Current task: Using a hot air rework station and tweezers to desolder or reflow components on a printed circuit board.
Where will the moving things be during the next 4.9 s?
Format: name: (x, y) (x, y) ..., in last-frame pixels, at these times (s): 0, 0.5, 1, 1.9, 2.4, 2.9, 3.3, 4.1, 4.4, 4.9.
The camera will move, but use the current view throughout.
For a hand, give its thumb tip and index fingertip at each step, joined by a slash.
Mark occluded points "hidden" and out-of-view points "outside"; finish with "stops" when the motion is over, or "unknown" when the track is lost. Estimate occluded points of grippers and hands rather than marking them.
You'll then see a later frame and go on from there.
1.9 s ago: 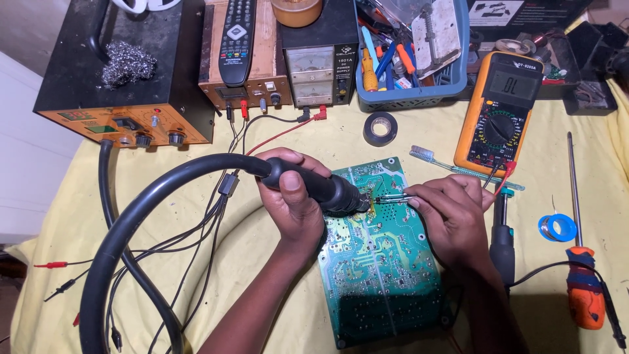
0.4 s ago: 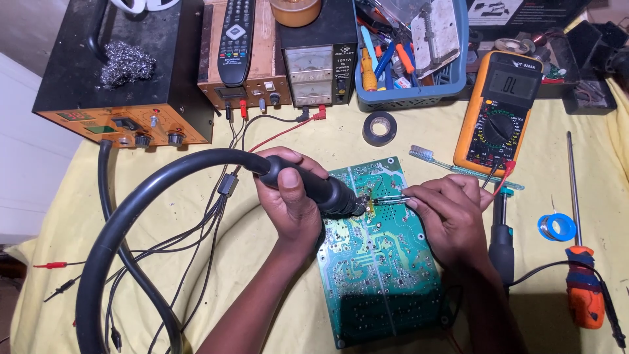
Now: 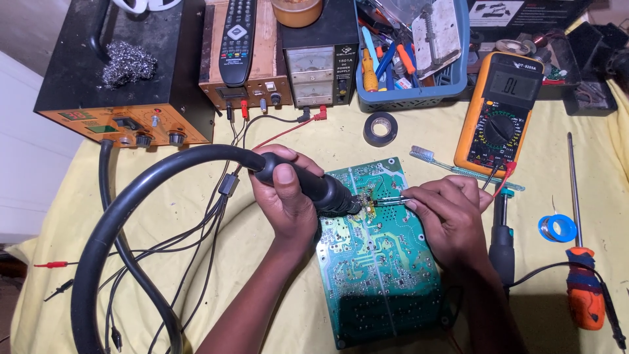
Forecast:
right hand: (411, 199)/(402, 190) (411, 199)/(404, 190) (408, 199)/(401, 191) (401, 203)/(394, 196) (400, 204)/(394, 197) (400, 205)/(393, 197) (403, 204)/(398, 203) stops

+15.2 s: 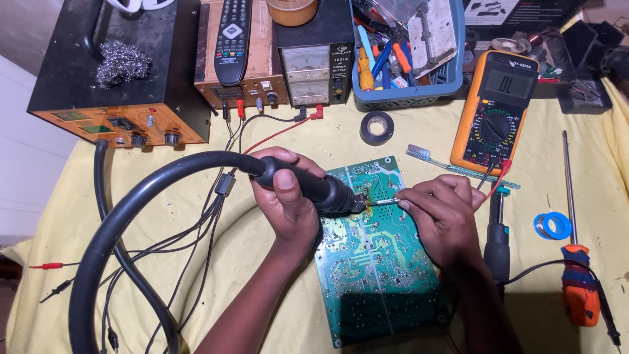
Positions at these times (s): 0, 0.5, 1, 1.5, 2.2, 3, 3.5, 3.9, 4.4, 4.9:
black hot air gun handpiece: (311, 187) (306, 185) (311, 188) (303, 185) (306, 186) (301, 185) (301, 185) (310, 189) (291, 185) (214, 232)
metal tweezers: (390, 201) (391, 201) (392, 201) (390, 202) (389, 202) (388, 204) (389, 203) (393, 200) (406, 191) (442, 194)
left hand: (281, 172)/(290, 157) (275, 167)/(285, 156) (282, 171)/(290, 157) (273, 167)/(283, 154) (274, 170)/(284, 155) (271, 169)/(281, 155) (270, 170)/(281, 155) (279, 174)/(289, 158) (240, 167)/(262, 151) (96, 261)/(153, 204)
right hand: (403, 198)/(396, 195) (403, 198)/(397, 195) (404, 198)/(396, 194) (402, 200)/(395, 196) (401, 199)/(394, 196) (399, 201)/(393, 197) (401, 199)/(394, 197) (406, 198)/(399, 194) (416, 193)/(410, 182) (454, 204)/(456, 184)

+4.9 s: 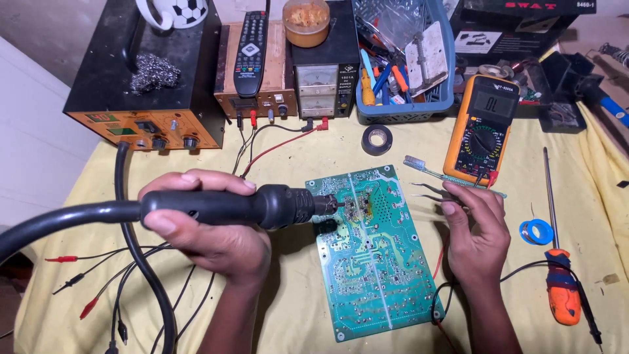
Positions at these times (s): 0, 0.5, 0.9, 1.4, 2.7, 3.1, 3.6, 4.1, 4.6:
black hot air gun handpiece: (241, 208) (201, 264) (195, 268) (183, 252) (152, 270) (158, 263) (164, 256) (162, 256) (181, 252)
metal tweezers: (435, 194) (463, 219) (482, 256) (484, 258) (516, 274) (472, 298) (430, 322) (441, 322) (465, 313)
green printed circuit board: (372, 249) (372, 249) (372, 249) (372, 249) (372, 249) (372, 249) (370, 247) (376, 252) (376, 267)
left hand: (151, 221)/(189, 185) (69, 319)/(133, 245) (63, 315)/(127, 245) (59, 282)/(123, 229) outside/(71, 244) (7, 322)/(76, 241) (19, 306)/(90, 234) (17, 306)/(91, 234) (46, 290)/(117, 228)
right hand: (446, 202)/(448, 185) (471, 233)/(473, 213) (480, 266)/(483, 252) (483, 265)/(486, 254) (508, 288)/(518, 280) (404, 334)/(394, 323) (398, 317)/(385, 309) (410, 313)/(404, 323) (438, 313)/(434, 317)

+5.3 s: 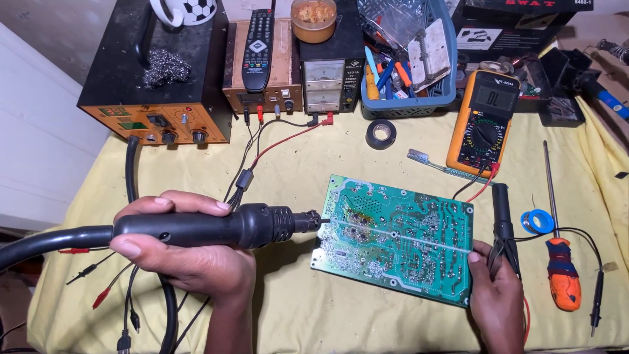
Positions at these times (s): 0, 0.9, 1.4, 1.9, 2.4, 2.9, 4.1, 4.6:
black hot air gun handpiece: (218, 227) (258, 215) (293, 218) (300, 217) (300, 219) (296, 215) (294, 222) (298, 225)
metal tweezers: (495, 259) (486, 280) (488, 282) (490, 282) (491, 284) (502, 297) (506, 309) (503, 305)
green printed circuit board: (395, 239) (394, 231) (391, 229) (385, 228) stops
left hand: (118, 250)/(166, 206) (210, 207)/(234, 186) (282, 212)/(293, 195) (295, 214)/(300, 197) (291, 209)/(300, 197) (288, 206)/(293, 191) (282, 210)/(290, 198) (283, 218)/(293, 202)
right hand: (474, 256)/(468, 246) (475, 277)/(478, 258) (475, 278)/(475, 260) (476, 279)/(477, 260) (477, 279)/(477, 260) (485, 281)/(484, 263) (496, 289)/(503, 275) (495, 287)/(500, 275)

